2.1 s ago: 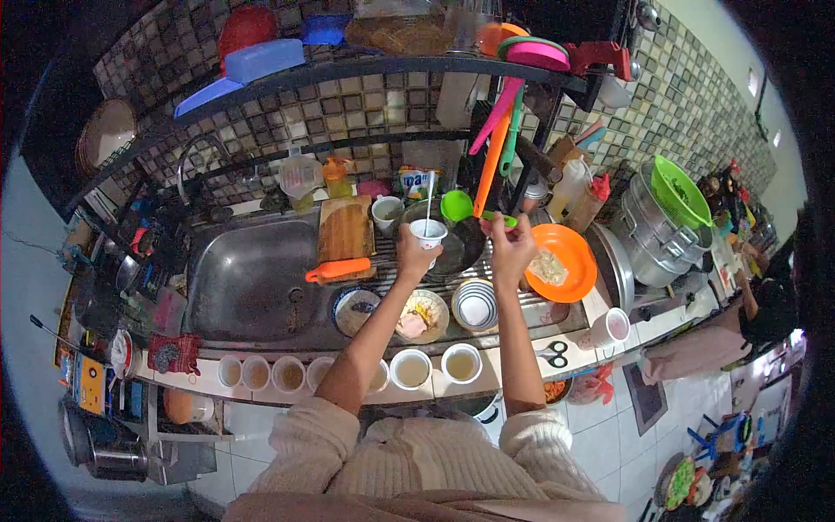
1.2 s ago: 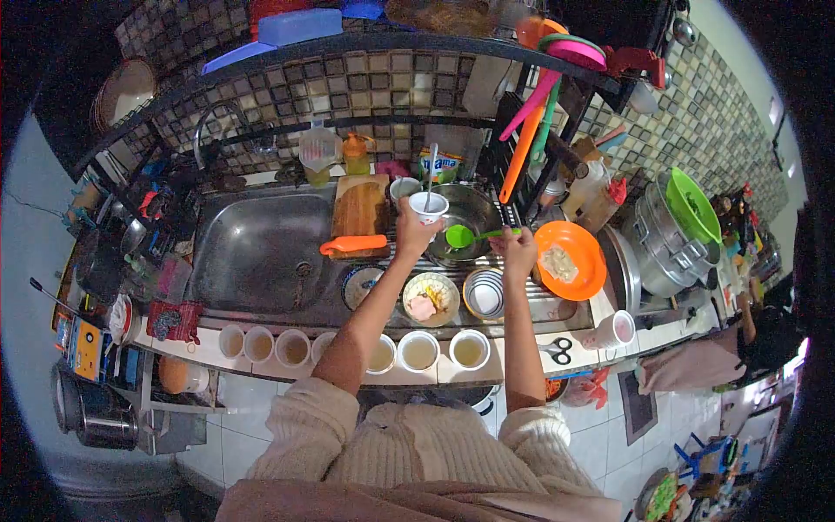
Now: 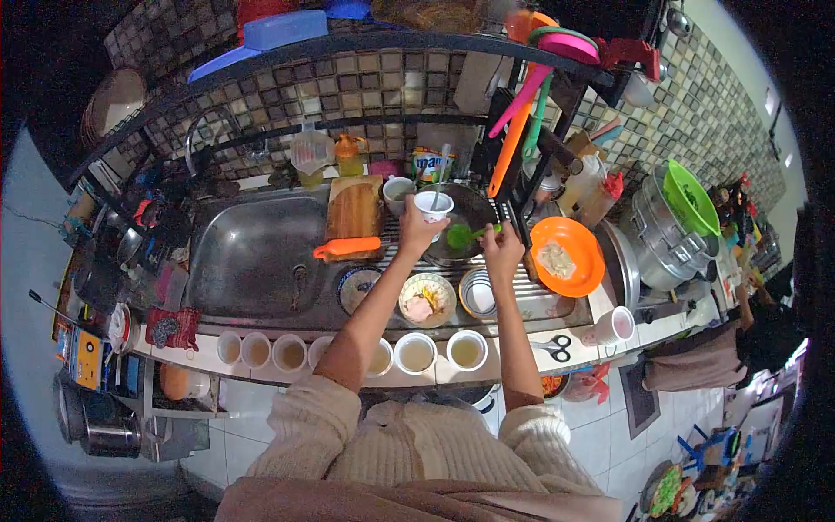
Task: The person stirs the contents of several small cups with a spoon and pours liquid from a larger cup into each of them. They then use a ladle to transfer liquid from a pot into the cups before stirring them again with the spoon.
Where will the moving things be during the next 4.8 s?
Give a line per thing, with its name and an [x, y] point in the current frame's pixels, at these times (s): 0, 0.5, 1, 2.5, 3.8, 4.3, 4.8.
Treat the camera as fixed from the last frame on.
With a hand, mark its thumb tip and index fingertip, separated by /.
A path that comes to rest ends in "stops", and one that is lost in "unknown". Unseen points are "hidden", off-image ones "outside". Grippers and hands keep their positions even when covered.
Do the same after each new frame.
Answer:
white plastic cup: [433, 206] [434, 213] [438, 215] [436, 211] [438, 207] [411, 231] [350, 281]
metal spoon: [440, 177] [441, 187] [447, 189] [444, 184] [449, 178] [417, 199] [344, 283]
green plastic ladle: [470, 235] [483, 209] [482, 193] [477, 223] [470, 228] [442, 218] [442, 218]
left hand: [449, 219]/[420, 198] [447, 227]/[419, 206] [451, 227]/[423, 205] [450, 225]/[422, 203] [451, 220]/[426, 195] [430, 253]/[402, 212] [369, 311]/[346, 253]
right hand: [490, 226]/[495, 233] [520, 204]/[518, 219] [508, 205]/[506, 217] [491, 219]/[499, 230] [486, 233]/[496, 225] [462, 234]/[471, 216] [360, 274]/[358, 268]

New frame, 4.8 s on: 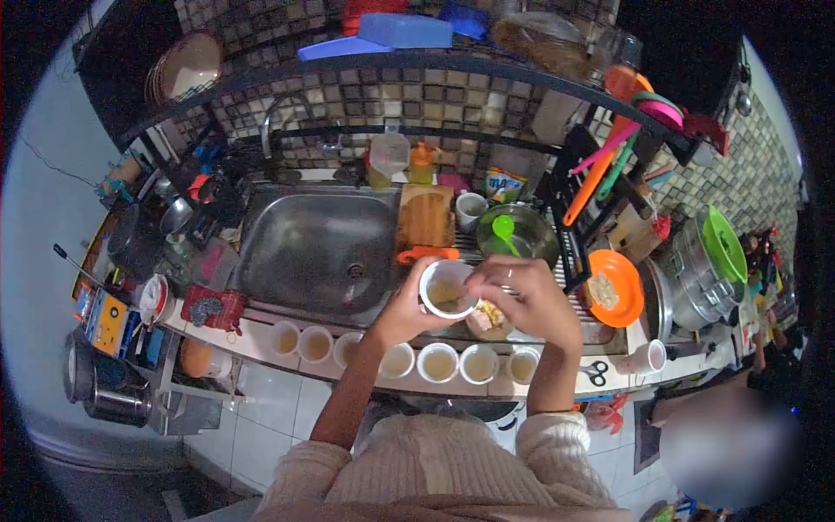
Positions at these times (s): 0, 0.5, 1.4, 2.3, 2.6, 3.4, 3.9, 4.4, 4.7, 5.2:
white plastic cup: [447, 290] [349, 298] [215, 308] [267, 304] [319, 324] [568, 393] [564, 374] stops
metal spoon: [462, 292] [341, 303] [198, 311] hidden hidden [584, 395] [578, 387] [591, 376] [594, 374] [602, 380]
left hand: [461, 320]/[447, 263] [370, 331]/[353, 270] [239, 326]/[220, 289] [287, 331]/[278, 285] [339, 357]/[331, 300] [567, 413]/[571, 378] [567, 391]/[559, 359] [553, 412]/[541, 373] [548, 390]/[549, 375] [517, 299]/[513, 293]
right hand: [480, 286]/[475, 280] [342, 307]/[333, 296] [202, 310]/[204, 307] [257, 325]/[251, 311] [310, 345]/[303, 330] [595, 400]/[594, 393] [586, 395]/[583, 387] [601, 388]/[600, 384] [605, 387]/[604, 383] [618, 389]/[616, 384]

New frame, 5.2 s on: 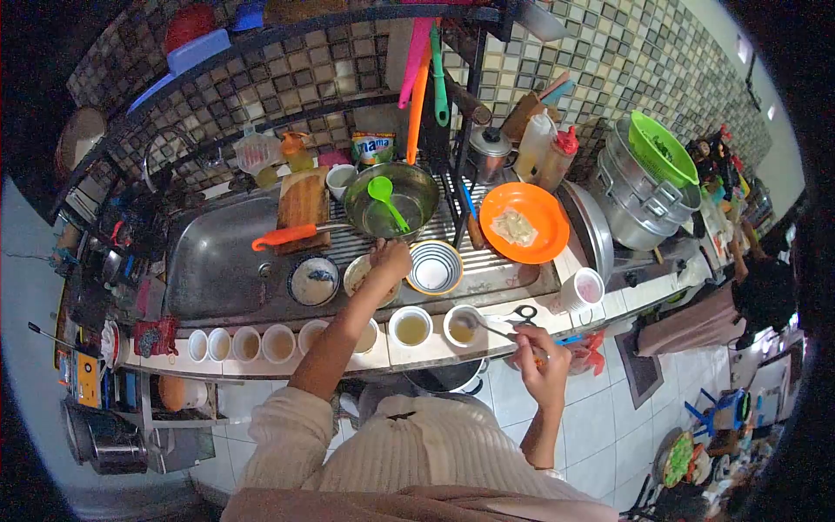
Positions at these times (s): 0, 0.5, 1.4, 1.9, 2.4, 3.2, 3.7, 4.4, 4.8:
metal spoon: [493, 330] [457, 260] [421, 259] [418, 249] [418, 249] [425, 247] [442, 260] [464, 278] [464, 283]
left hand: [403, 258]/[401, 253] [407, 253]/[413, 248] [406, 254]/[410, 247] [406, 252]/[412, 246] [408, 256]/[413, 248] [409, 254]/[414, 249] [407, 253]/[411, 250] [418, 255]/[422, 251] [419, 255]/[422, 248]
right hand: [519, 339]/[515, 332] [470, 251]/[469, 247] [422, 239]/[418, 234] [428, 231]/[424, 229] [428, 236]/[420, 226] [434, 235]/[427, 233] [460, 247]/[459, 240] [492, 277]/[486, 278] [495, 281]/[486, 282]

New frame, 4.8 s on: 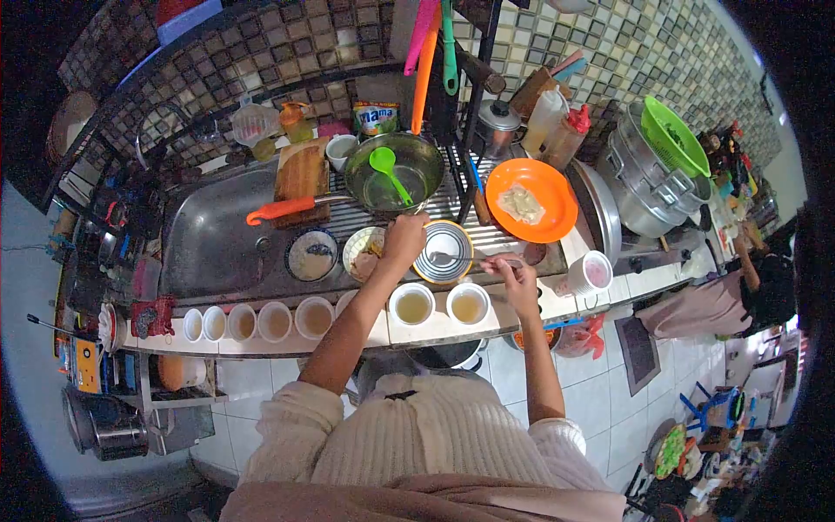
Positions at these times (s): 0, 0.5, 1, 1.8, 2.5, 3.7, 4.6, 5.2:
metal spoon: [468, 260] [481, 249] [504, 245] [512, 297] [519, 299] [516, 307] [494, 305] [481, 305]
blue-striped bowl with yellow rim: [442, 252] [449, 243] [469, 241] [483, 260] [490, 262] [452, 234] [440, 241] [437, 242]
left hand: [422, 229]/[425, 223] [425, 231]/[420, 220] [436, 234]/[428, 226] [449, 256]/[443, 252] [453, 260]/[449, 256] [420, 236]/[412, 230] [427, 249]/[412, 229] [460, 329]/[463, 284]
right hand: [501, 260]/[492, 260] [513, 262]/[504, 256] [541, 273]/[533, 266] [552, 322]/[543, 320] [565, 322]/[553, 319] [576, 326]/[562, 322] [513, 304]/[508, 303] [489, 305]/[487, 300]

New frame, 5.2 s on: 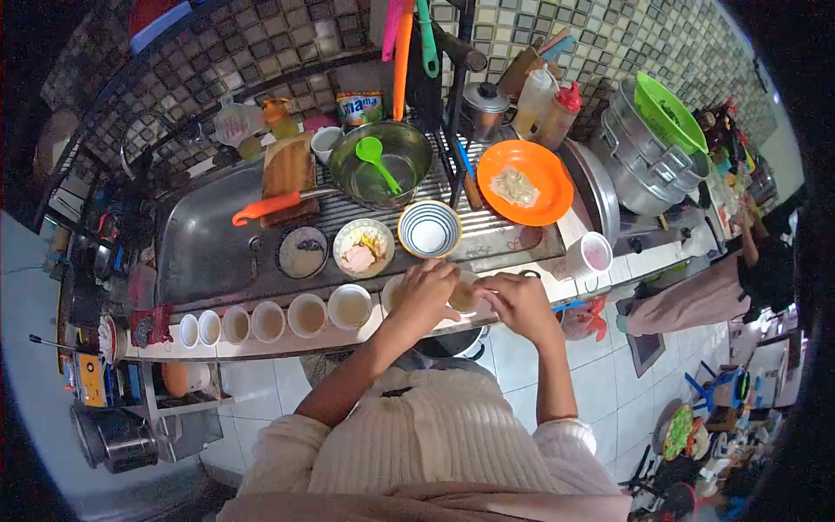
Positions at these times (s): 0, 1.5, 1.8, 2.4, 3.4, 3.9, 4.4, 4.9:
metal spoon: [475, 294] [470, 291] [472, 289] [473, 291] [499, 292] [484, 219] [369, 219] [372, 225]
left hand: [456, 319]/[457, 272] [453, 317]/[457, 273] [455, 317]/[457, 272] [458, 317]/[457, 273] [455, 320]/[456, 271] [320, 341]/[298, 305] [271, 366]/[252, 346] [267, 368]/[251, 355]
right hand: [483, 294]/[481, 288] [479, 297]/[475, 289] [484, 297]/[479, 289] [481, 301]/[478, 294] [541, 303]/[538, 302] [513, 208]/[507, 207] [397, 206]/[394, 209] [392, 210]/[391, 214]

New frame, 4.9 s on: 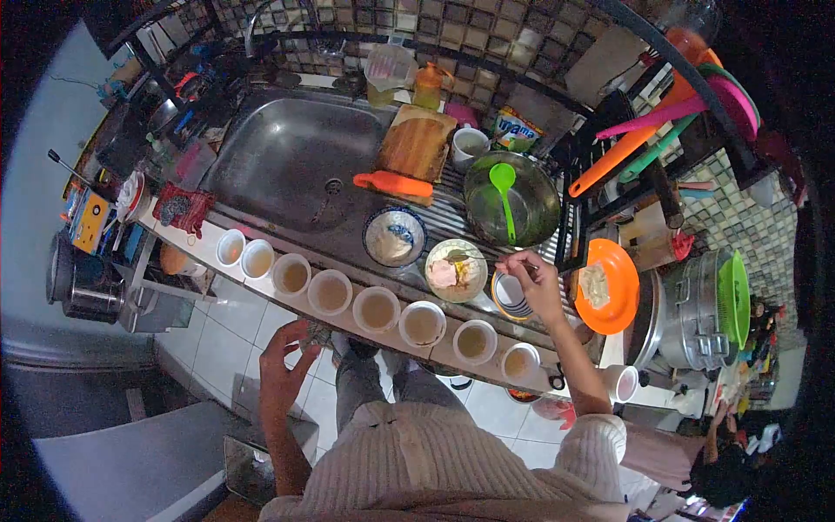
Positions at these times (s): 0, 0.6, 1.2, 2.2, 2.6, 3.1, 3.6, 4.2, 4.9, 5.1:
white plastic cup: [521, 364] [521, 364] [521, 364] [522, 363] [524, 363] [531, 345] [378, 213] [432, 172] [473, 175] [483, 179]
metal spoon: [484, 262] [487, 258] [516, 275] [542, 369] [555, 353] [566, 323] [411, 169] [469, 142] [496, 156] [507, 157]
green plastic ladle: [505, 191] [505, 191] [505, 191] [505, 191] [505, 191] [505, 191] [503, 187] [498, 196] [529, 198] [545, 196]
left hand: [318, 348]/[304, 325] [318, 346]/[305, 321] [326, 331]/[321, 308] [508, 382]/[521, 350] [509, 384]/[529, 342] [528, 378]/[542, 316] [392, 254]/[377, 176] [438, 203]/[446, 152] [482, 203]/[477, 153] [493, 204]/[483, 161]
right hand: [511, 262]/[506, 263] [519, 256]/[511, 256] [563, 266]/[559, 261] [547, 375]/[546, 368] [561, 364]/[570, 351] [619, 290]/[611, 287] [508, 226]/[517, 218] [527, 206]/[529, 196] [547, 214]/[548, 212] [560, 216]/[562, 213]

